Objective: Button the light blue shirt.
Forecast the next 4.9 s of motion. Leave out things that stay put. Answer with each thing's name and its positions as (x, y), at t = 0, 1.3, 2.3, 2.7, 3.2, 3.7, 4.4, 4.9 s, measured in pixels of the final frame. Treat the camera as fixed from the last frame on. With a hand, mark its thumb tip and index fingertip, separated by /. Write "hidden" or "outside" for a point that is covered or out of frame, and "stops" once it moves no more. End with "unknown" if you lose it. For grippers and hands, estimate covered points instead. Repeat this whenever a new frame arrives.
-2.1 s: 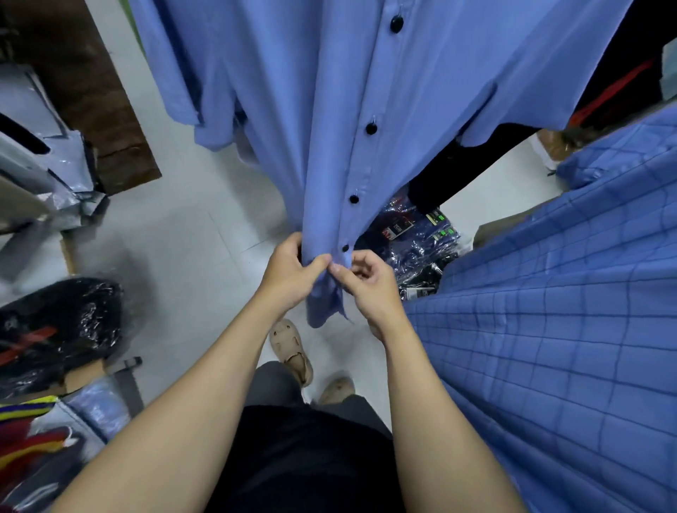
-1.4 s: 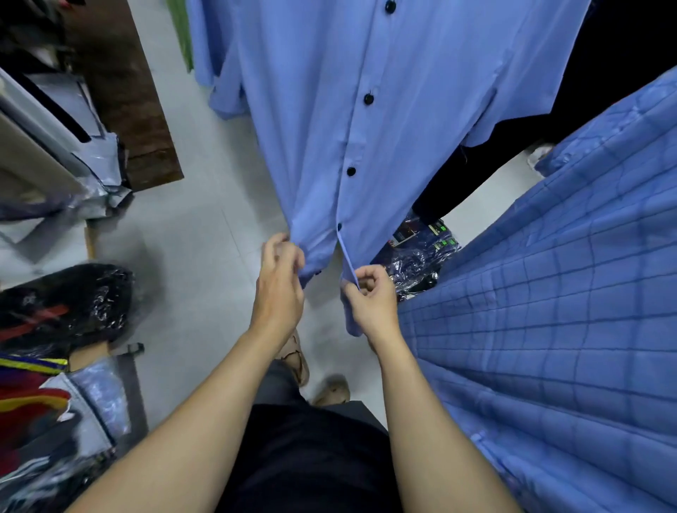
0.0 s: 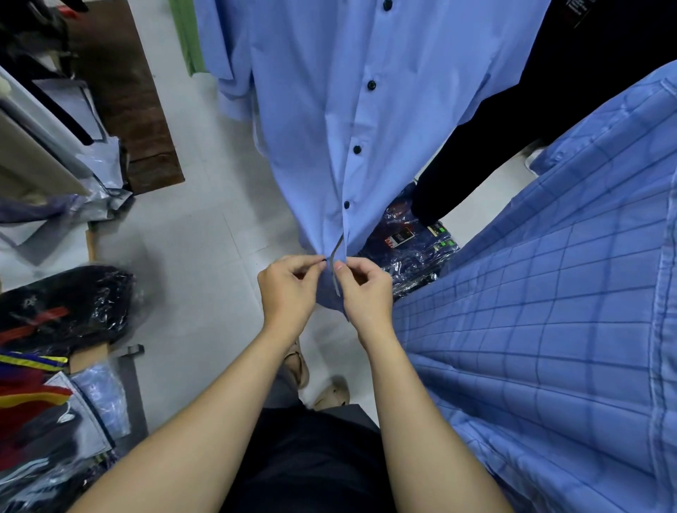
light blue short-sleeved shirt: (365, 90) (365, 88) (364, 70) outside outside outside (371, 7) outside
left hand: (319, 263)/(323, 257) (328, 249)/(328, 254) (317, 223)/(319, 222) outside outside outside outside outside
right hand: (339, 264)/(334, 266) (334, 257)/(330, 258) (351, 235)/(344, 232) outside outside outside outside outside

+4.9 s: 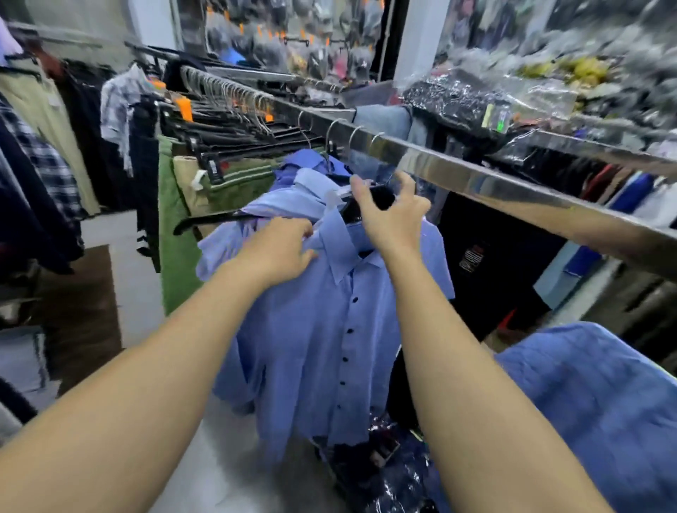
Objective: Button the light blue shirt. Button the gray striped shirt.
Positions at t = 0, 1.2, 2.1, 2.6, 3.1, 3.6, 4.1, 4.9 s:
light blue short-sleeved shirt: (338, 323) (527, 378) stops
gray striped shirt: hidden (314, 324) (311, 309) (302, 311) (297, 302) (304, 317) (311, 310) (317, 321)
left hand: (319, 251)/(303, 250) (423, 267)/(423, 269) (260, 267)/(251, 255) (242, 257)/(237, 253) (291, 318)/(286, 315) (310, 211)/(274, 219) (323, 214)/(281, 220) (315, 220)/(275, 235)
right hand: (358, 181)/(386, 180) (542, 284)/(550, 276) (336, 203)/(354, 195) (338, 213)/(357, 202) (318, 197)/(338, 196) (365, 203)/(367, 205) (407, 266)/(399, 257) (388, 269)/(386, 259)

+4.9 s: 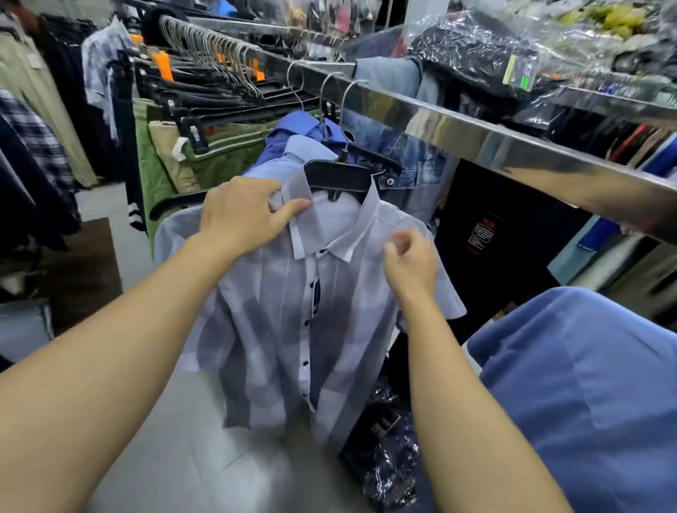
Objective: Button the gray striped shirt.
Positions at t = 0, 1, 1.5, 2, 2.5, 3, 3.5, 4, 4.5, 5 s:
gray striped shirt: (312, 307) (305, 304) (319, 309) (327, 291) (331, 277) (327, 288) (325, 292) stops
left hand: (308, 195)/(263, 212) (181, 256)/(172, 243) (170, 251)/(168, 243) (310, 285)/(318, 273) (335, 261)/(335, 273) (324, 289)/(323, 292) (323, 303)/(319, 303) (332, 311)/(326, 307) (331, 312)/(331, 309) (326, 308)/(330, 303)
right hand: (391, 249)/(389, 237) (458, 240)/(448, 238) (434, 246)/(438, 237) (330, 260)/(347, 264) (352, 270)/(358, 274) (349, 277)/(360, 284) (350, 281)/(358, 284) (356, 306)/(356, 300) (340, 314)/(340, 305) (337, 315)/(334, 300)

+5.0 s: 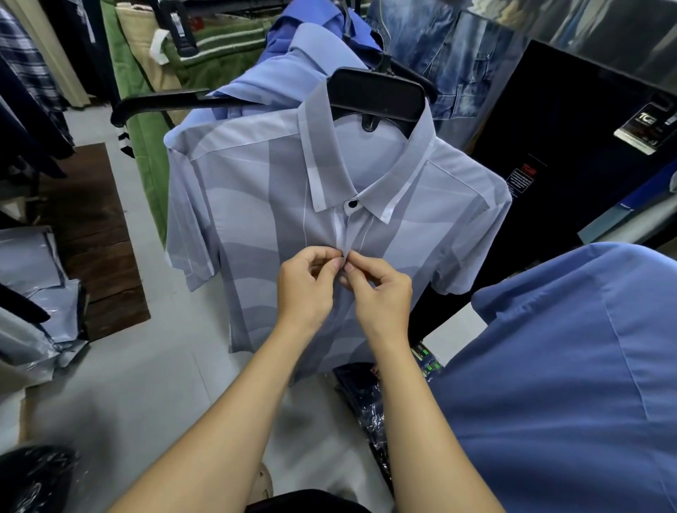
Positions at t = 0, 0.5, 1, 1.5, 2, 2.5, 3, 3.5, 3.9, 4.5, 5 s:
left hand: (336, 258)/(341, 253) (347, 253)/(345, 257) (350, 258)/(343, 253) (323, 298)/(324, 288) (349, 286)/(352, 285) (345, 306)/(348, 306) (331, 303)/(338, 305) (350, 293)/(348, 298) (347, 295)/(349, 301) (343, 297)/(348, 307) (341, 293)/(348, 302)
right hand: (348, 267)/(346, 251) (349, 262)/(364, 238) (352, 283)/(353, 267) (357, 302)/(357, 284) (364, 318)/(363, 311) (356, 312)/(354, 302) (342, 311)/(344, 304) (348, 300)/(348, 300) (348, 303)/(356, 297) (342, 308)/(354, 295) (347, 312)/(351, 292)

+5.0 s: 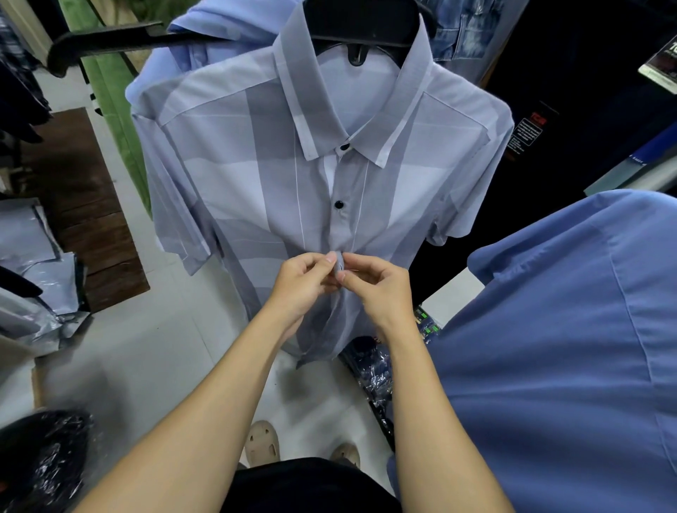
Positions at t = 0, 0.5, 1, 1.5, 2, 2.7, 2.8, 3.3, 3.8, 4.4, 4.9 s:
gray striped shirt: (328, 196) (324, 192) (325, 191) (324, 194) (323, 189) (325, 192) (326, 192) (333, 209) stops
left hand: (331, 257)/(340, 267) (332, 255)/(337, 260) (328, 261)/(336, 260) (329, 262)/(335, 260) (329, 258)/(334, 254) (332, 254)/(334, 255) (329, 256)/(332, 258) (332, 283)/(340, 277) (340, 320)/(338, 303) (325, 309)/(321, 305) (324, 315)/(319, 312)
right hand: (337, 277)/(341, 256) (330, 273)/(331, 249) (331, 273)/(333, 248) (342, 268)/(332, 251) (342, 261)/(341, 256) (339, 265)/(340, 262) (340, 265)/(340, 262) (333, 279)/(347, 278) (347, 313)/(342, 307) (344, 317)/(343, 315) (335, 322)/(333, 315)

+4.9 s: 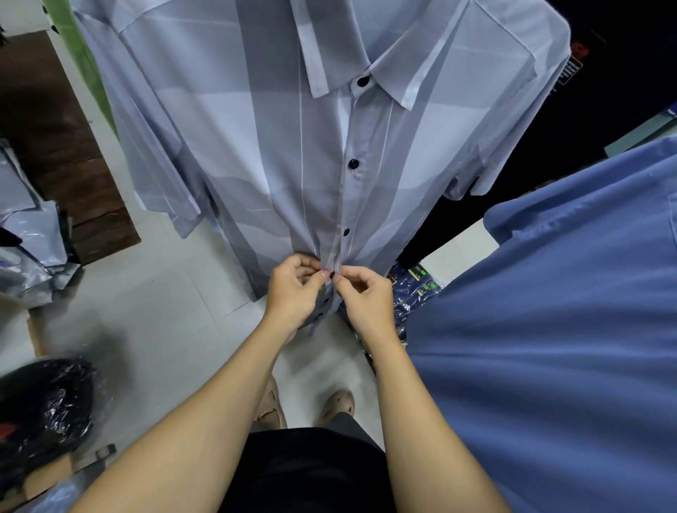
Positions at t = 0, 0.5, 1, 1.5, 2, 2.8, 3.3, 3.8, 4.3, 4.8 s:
gray striped shirt: (336, 157) (334, 157) (331, 155) (334, 154) (334, 155) (332, 147) (331, 149) (330, 155) (329, 151) (326, 140)
left hand: (326, 273)/(321, 269) (321, 269)/(319, 265) (327, 265)/(318, 270) (333, 274)/(335, 272) (332, 275)/(335, 279) (325, 266)/(333, 268) (336, 267)/(336, 271) (329, 264)/(333, 273) (334, 266)/(335, 269) (322, 259)/(325, 263)

